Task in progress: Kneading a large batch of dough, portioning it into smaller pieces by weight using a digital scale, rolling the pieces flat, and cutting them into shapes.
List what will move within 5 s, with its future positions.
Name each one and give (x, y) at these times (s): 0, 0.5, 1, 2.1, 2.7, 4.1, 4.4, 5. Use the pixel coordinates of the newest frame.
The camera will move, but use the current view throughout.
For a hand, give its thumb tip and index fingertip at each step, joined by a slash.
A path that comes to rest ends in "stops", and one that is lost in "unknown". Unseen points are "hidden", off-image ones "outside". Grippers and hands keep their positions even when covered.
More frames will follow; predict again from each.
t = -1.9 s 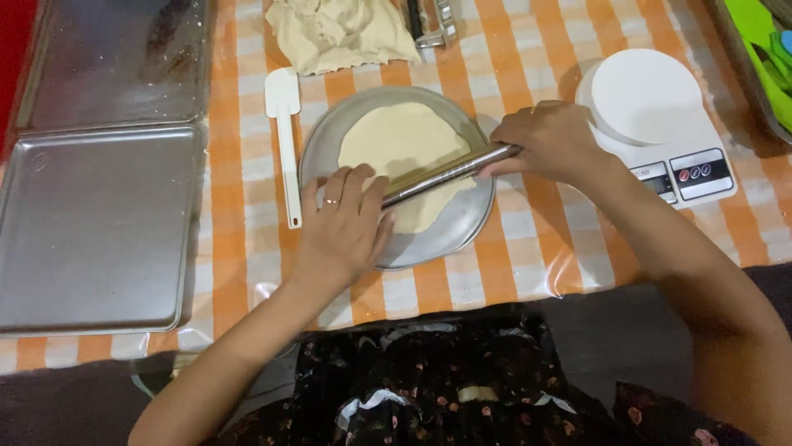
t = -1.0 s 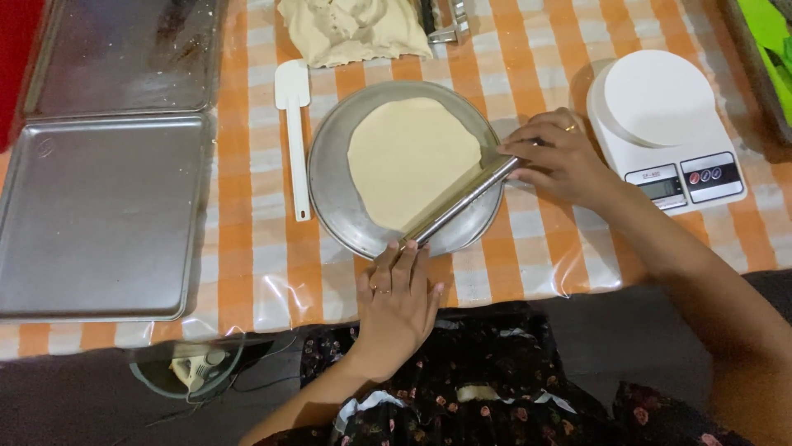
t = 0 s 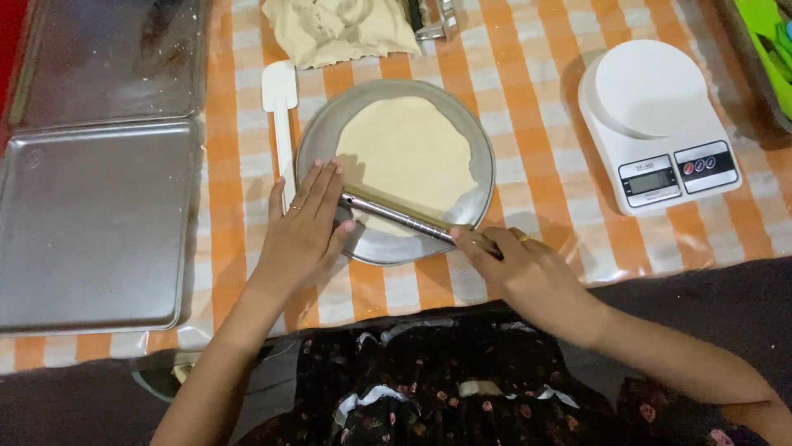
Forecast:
steel rolling pin: (402, 219) (401, 231) (391, 245) (489, 146) (548, 105) (566, 96) (566, 83) (566, 83)
round metal plate: (395, 171) (395, 171) (395, 171) (402, 169) (402, 146) (415, 139) stops
left hand: (352, 220)/(341, 172) (346, 237)/(337, 188) (326, 253)/(327, 210) (346, 169)/(320, 125) (369, 136)/(342, 102) (378, 119)/(372, 86) (370, 118)/(365, 85) (370, 105)/(370, 90)
right hand: (479, 256)/(467, 238) (500, 293)/(453, 272) (478, 313)/(456, 302) (521, 245)/(533, 192) (570, 168)/(581, 140) (539, 115)/(567, 80) outside outside

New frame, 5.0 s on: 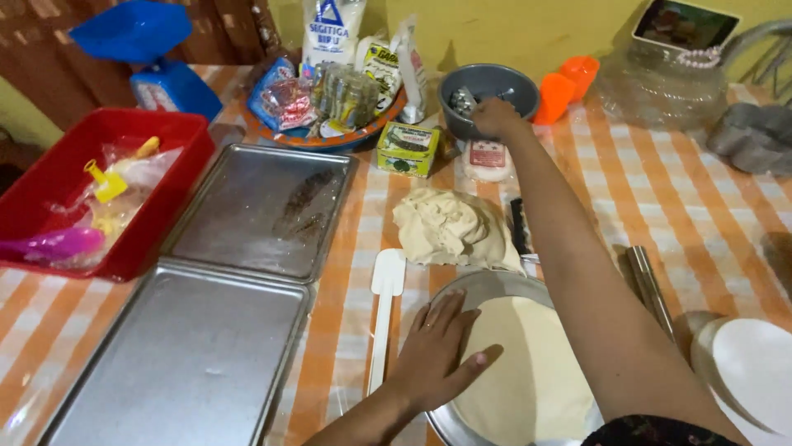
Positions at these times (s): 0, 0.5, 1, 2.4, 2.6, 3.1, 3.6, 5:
metal cookie cutter with black handle: (465, 102) (480, 98) (496, 78) (574, 377) (563, 392) (524, 401) (517, 409) (516, 403)
left hand: (490, 354)/(478, 316) (489, 351)/(481, 312) (488, 352)/(481, 313) (506, 387)/(513, 352) (515, 397)/(516, 364) (500, 412)/(501, 397) (496, 426)/(497, 402) (498, 349)/(509, 328)
right hand: (477, 117)/(470, 126) (496, 101)/(495, 104) (529, 83)/(535, 80) (587, 398)/(610, 366) (576, 393)/(594, 382) (537, 394)/(553, 379) (529, 404)/(544, 392) (513, 350)/(511, 354)

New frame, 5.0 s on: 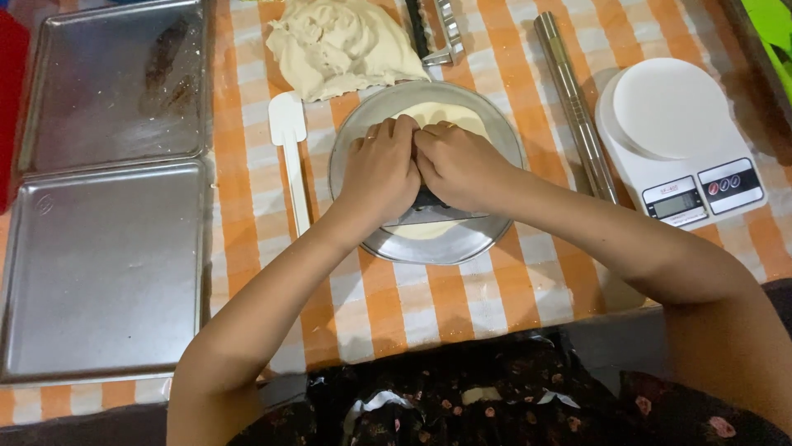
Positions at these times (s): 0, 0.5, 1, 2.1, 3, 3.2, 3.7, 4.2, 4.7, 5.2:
left hand: (406, 161)/(414, 137) (408, 161)/(415, 135) (403, 151)/(407, 112) (443, 124)/(450, 126) (440, 121)/(439, 92) (414, 157)/(418, 126) (353, 186)/(362, 149) (374, 198)/(372, 156) (351, 185)/(362, 149) (360, 189)/(367, 148)
right hand: (419, 156)/(421, 163) (421, 156)/(419, 164) (419, 152)/(417, 153) (391, 183)/(398, 173) (402, 147)/(402, 147) (441, 143)/(428, 140) (442, 72)/(437, 60) (416, 80)/(401, 70) (431, 116)/(428, 93) (409, 122)/(420, 103)

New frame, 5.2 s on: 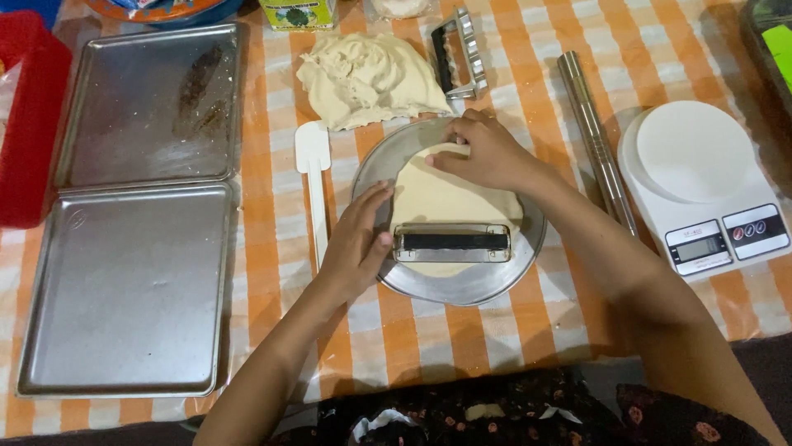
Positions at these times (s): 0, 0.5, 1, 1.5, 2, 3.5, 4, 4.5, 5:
flat rolled dough sheet: (454, 203) (456, 207) (456, 208) (456, 210) (456, 211) (447, 218) (435, 209) (405, 217) (393, 226)
left hand: (388, 234)/(392, 187) (430, 311)/(392, 192) (430, 308)/(394, 190) (430, 309)/(394, 191) (430, 309)/(393, 191) (427, 308)/(392, 193) (420, 262)/(392, 181) (498, 181)/(513, 156) (509, 187)/(494, 147)
right hand: (434, 162)/(445, 142) (427, 181)/(438, 149) (433, 164)/(437, 156) (423, 179)/(425, 168) (421, 181)/(418, 171) (437, 223)/(441, 203) (423, 230)/(441, 211) (458, 195)/(457, 195) (471, 196)/(469, 194)

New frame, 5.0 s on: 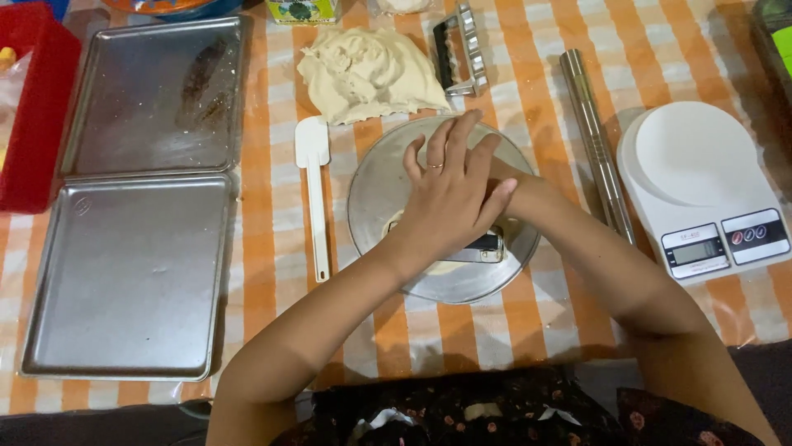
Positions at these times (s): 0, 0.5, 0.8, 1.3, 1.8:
flat rolled dough sheet: (396, 221) hidden hidden hidden (500, 192)
left hand: (511, 184)/(498, 143) (527, 197)/(498, 140) (532, 204)/(506, 141) (534, 204)/(504, 136) (525, 192)/(504, 135)
right hand: (475, 192)/(473, 191) (492, 217)/(490, 215) (480, 192)/(477, 189) (489, 192)/(483, 189) (515, 195)/(514, 197)

